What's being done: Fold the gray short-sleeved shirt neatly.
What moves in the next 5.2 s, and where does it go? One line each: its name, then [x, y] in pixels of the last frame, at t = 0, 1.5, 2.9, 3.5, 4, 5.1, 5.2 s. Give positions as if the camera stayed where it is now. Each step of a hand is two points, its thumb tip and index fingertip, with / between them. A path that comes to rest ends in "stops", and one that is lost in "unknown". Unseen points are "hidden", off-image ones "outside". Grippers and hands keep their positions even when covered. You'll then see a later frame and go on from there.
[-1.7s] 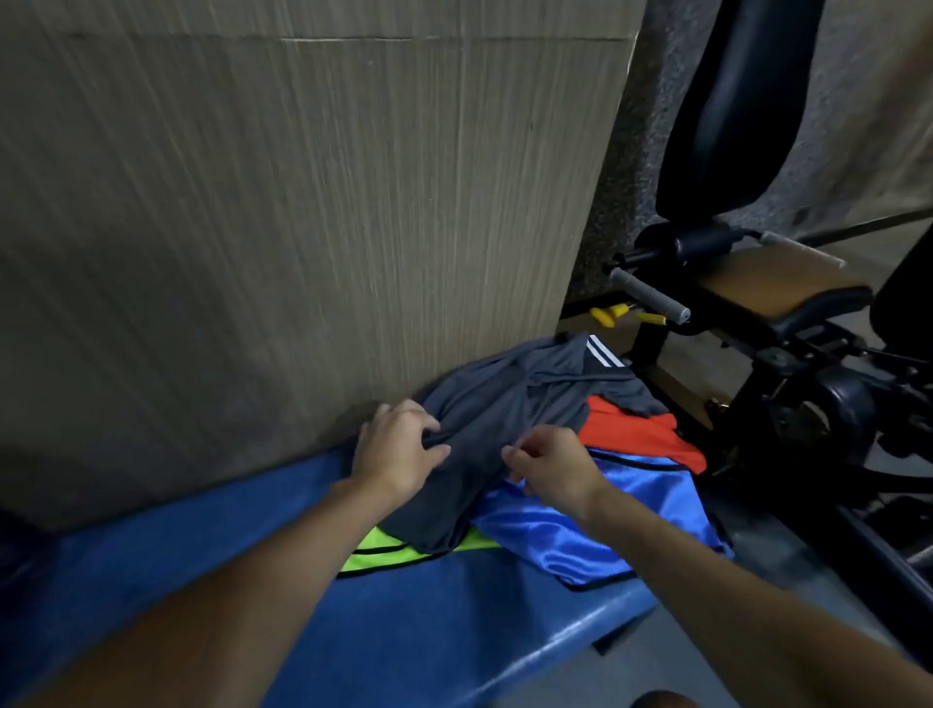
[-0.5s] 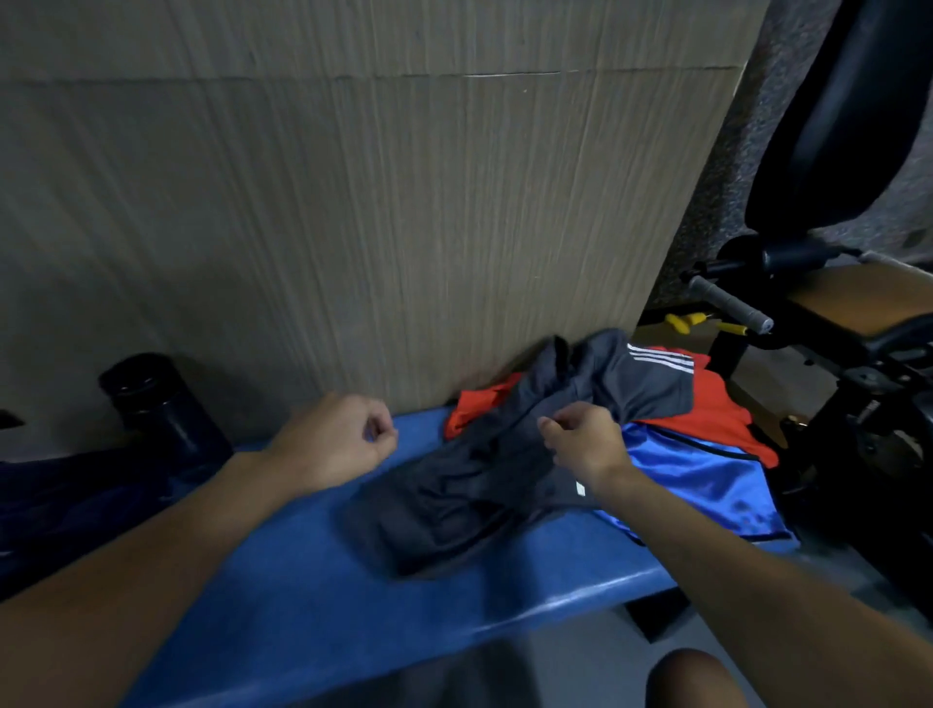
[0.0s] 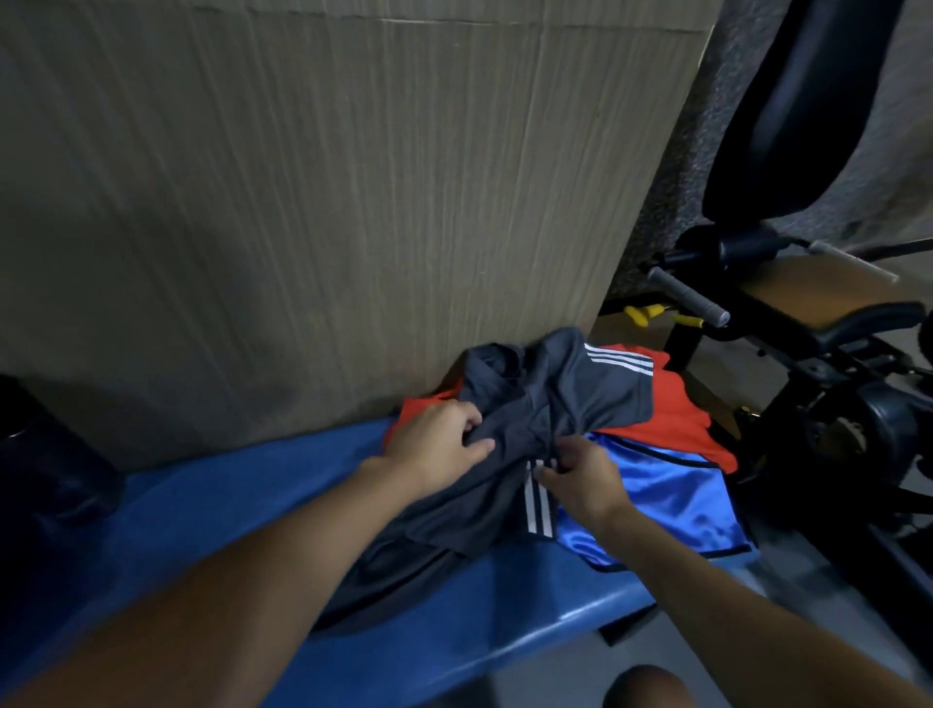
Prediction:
gray short-sleeved shirt: [496, 467] [370, 566] outside outside hidden outside outside
left hand: [495, 439]/[481, 418] [230, 479]/[254, 497] outside unknown
right hand: [540, 470]/[546, 471] [393, 475]/[362, 410] [332, 527]/[347, 521] unknown

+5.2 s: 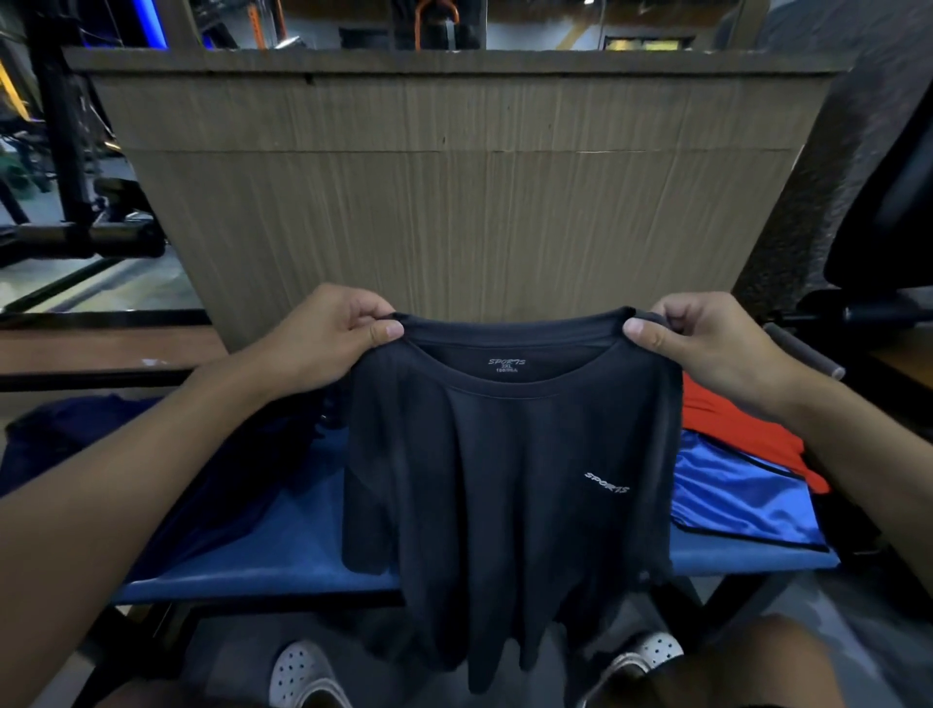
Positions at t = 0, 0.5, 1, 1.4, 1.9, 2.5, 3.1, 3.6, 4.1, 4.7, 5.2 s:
gray short-sleeved shirt: [510, 496] [516, 505] [519, 506] [510, 511] [492, 507] [486, 515] [509, 523] [480, 521] [505, 519] [494, 503] [548, 440]
left hand: [396, 325]/[400, 339] [396, 308]/[370, 345] [482, 316]/[446, 352] [515, 318]/[476, 368] [481, 356]/[512, 360] [477, 365]/[495, 368] [462, 400]/[474, 408] [467, 373]/[488, 377] [469, 417]/[472, 417] [423, 362]/[439, 357] [575, 317]/[586, 318]
right hand: [618, 315]/[648, 352] [640, 326]/[644, 353] [567, 321]/[602, 360] [511, 344]/[535, 371] [525, 367]/[548, 295] [503, 380]/[506, 374] [523, 364]/[505, 368] [513, 377]/[508, 363] [517, 382]/[511, 379] [542, 355]/[546, 360] [655, 339]/[660, 336]

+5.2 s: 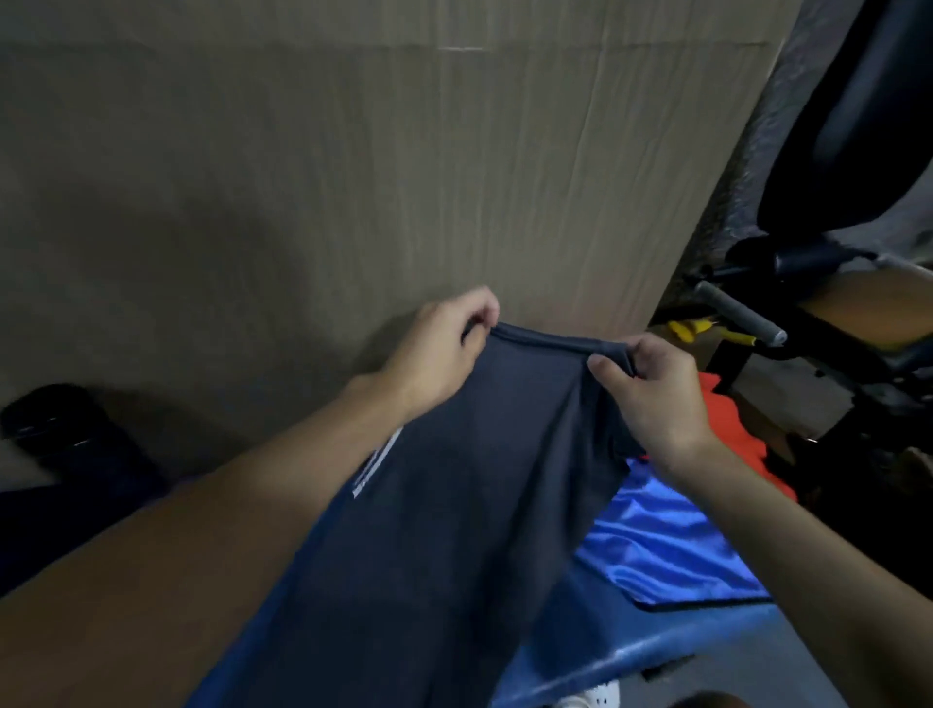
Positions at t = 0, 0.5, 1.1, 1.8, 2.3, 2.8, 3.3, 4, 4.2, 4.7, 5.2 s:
gray short-sleeved shirt: [445, 540] [537, 516] [521, 555] [497, 573] [477, 553] [440, 567] [395, 581] [337, 618] [338, 621] [355, 626] [347, 636]
left hand: [472, 331]/[488, 333] [567, 422]/[561, 394] [462, 547]/[440, 538] [376, 606]/[366, 607] [335, 653]/[319, 598] [256, 618]/[281, 573] [192, 704]/[176, 655] [133, 697]/[124, 705] [126, 698]/[135, 691] outside outside
right hand: [589, 357]/[597, 356] [604, 411]/[615, 392] [515, 589]/[503, 559] [438, 622]/[434, 562] [386, 678]/[398, 621] [331, 700]/[339, 601] [242, 623]/[245, 573] [171, 676]/[175, 636] [202, 680]/[201, 670] [233, 693]/outside [219, 698]/outside

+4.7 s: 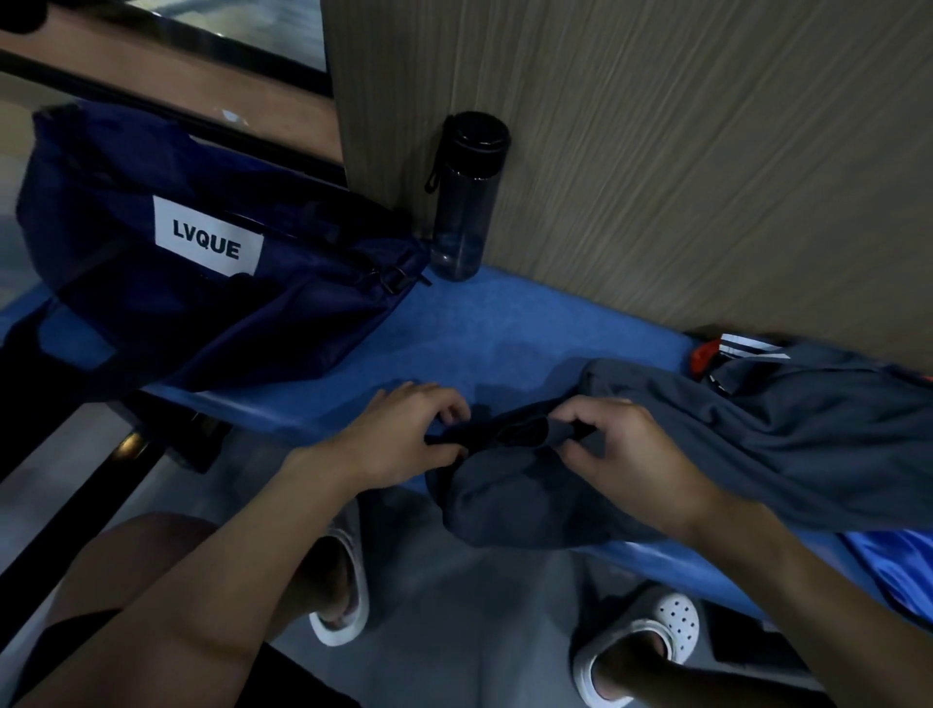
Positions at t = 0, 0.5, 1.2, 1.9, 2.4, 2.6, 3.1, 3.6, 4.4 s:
gray short-sleeved shirt: [700, 453] [707, 455] [686, 443] [686, 441] [675, 433] [666, 432] [666, 428] [680, 445] [645, 455]
left hand: [462, 449]/[466, 427] [447, 432]/[454, 431] [435, 363]/[450, 362] [501, 369]/[507, 337] [499, 375]/[490, 325] [481, 356]/[477, 364] [446, 356]/[445, 329] [478, 440]/[488, 382] [511, 437]/[523, 383]
right hand: [560, 440]/[548, 441] [559, 437]/[551, 437] [558, 438]/[559, 445] [522, 375]/[539, 370] [508, 346]/[525, 343] [526, 296]/[535, 293] [540, 427]/[543, 401] [544, 502]/[542, 448] [632, 421]/[639, 379]

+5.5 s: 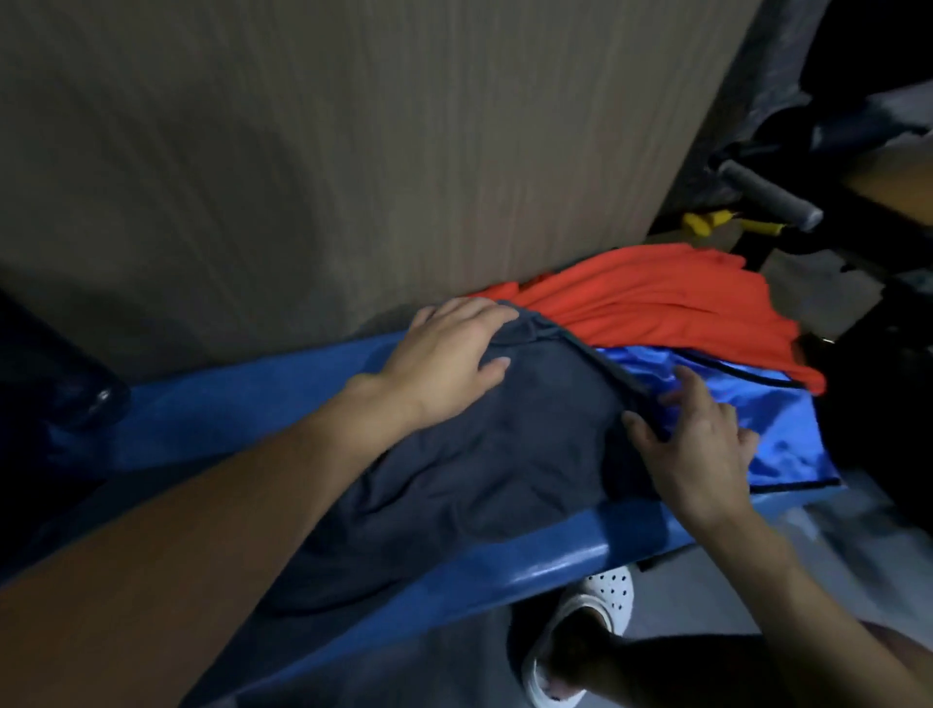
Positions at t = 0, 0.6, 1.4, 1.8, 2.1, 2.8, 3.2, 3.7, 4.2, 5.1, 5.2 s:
gray short-sleeved shirt: [408, 504] [459, 470] [435, 461] [431, 463] [431, 462] [431, 462] [428, 459] [432, 460] [433, 467] [442, 455] [442, 455]
left hand: [507, 355]/[514, 304] [527, 344]/[540, 303] [467, 321]/[478, 309] [437, 324]/[443, 328] [449, 341]/[450, 334] [459, 371]/[462, 347] [447, 303]/[454, 306] [429, 310]/[439, 309] [468, 333]/[478, 312] [483, 305]/[490, 287] [512, 300]/[518, 284]
right hand: [625, 417]/[668, 375] [664, 390]/[674, 356] [544, 308]/[538, 322] [555, 316]/[552, 294] [542, 321]/[538, 306] [510, 375]/[511, 348] [504, 373]/[509, 330] [562, 319]/[558, 305] [587, 328]/[587, 319] [603, 334]/[621, 319] [605, 344]/[630, 326]

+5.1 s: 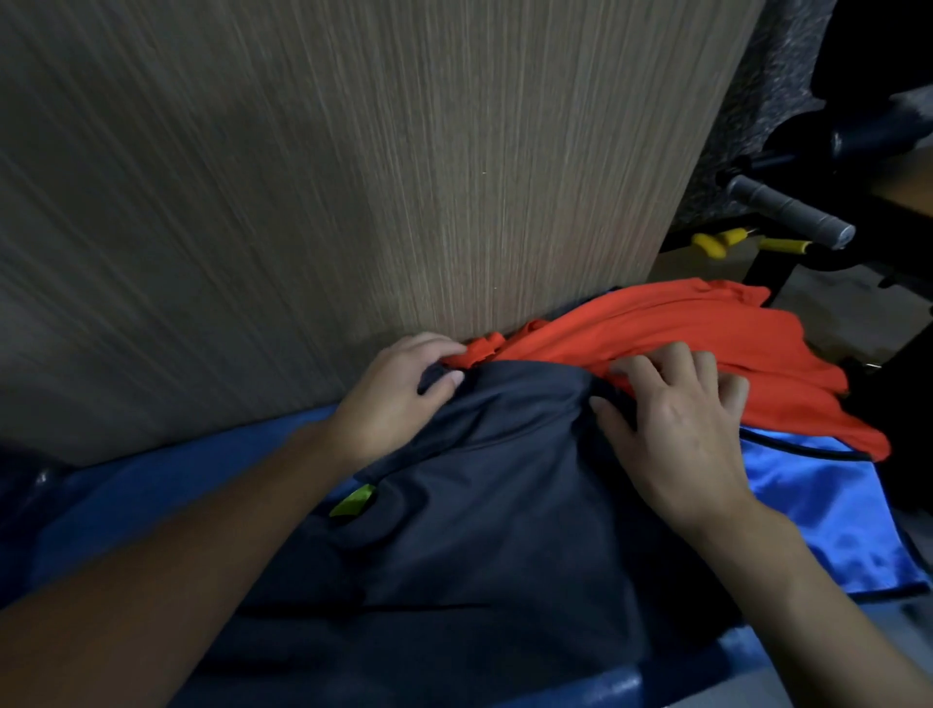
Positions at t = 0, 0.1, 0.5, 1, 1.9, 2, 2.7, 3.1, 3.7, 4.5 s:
gray short-sleeved shirt: [415, 555] [415, 556] [423, 557] [421, 562] [430, 544] [421, 548] [388, 614] [381, 619] [345, 620] [282, 683]
left hand: [458, 369]/[467, 346] [491, 363]/[498, 343] [527, 387]/[524, 379] [520, 382]/[521, 376] [495, 435]/[503, 416] [466, 450]/[482, 415] outside/[226, 657] outside outside outside
right hand: [603, 401]/[623, 382] [605, 414]/[635, 389] [630, 452]/[656, 425] [641, 468]/[657, 462] [571, 524]/[569, 474] [571, 526]/[570, 477] outside [395, 701]/[397, 583] [114, 619]/[127, 562] outside/[12, 693]

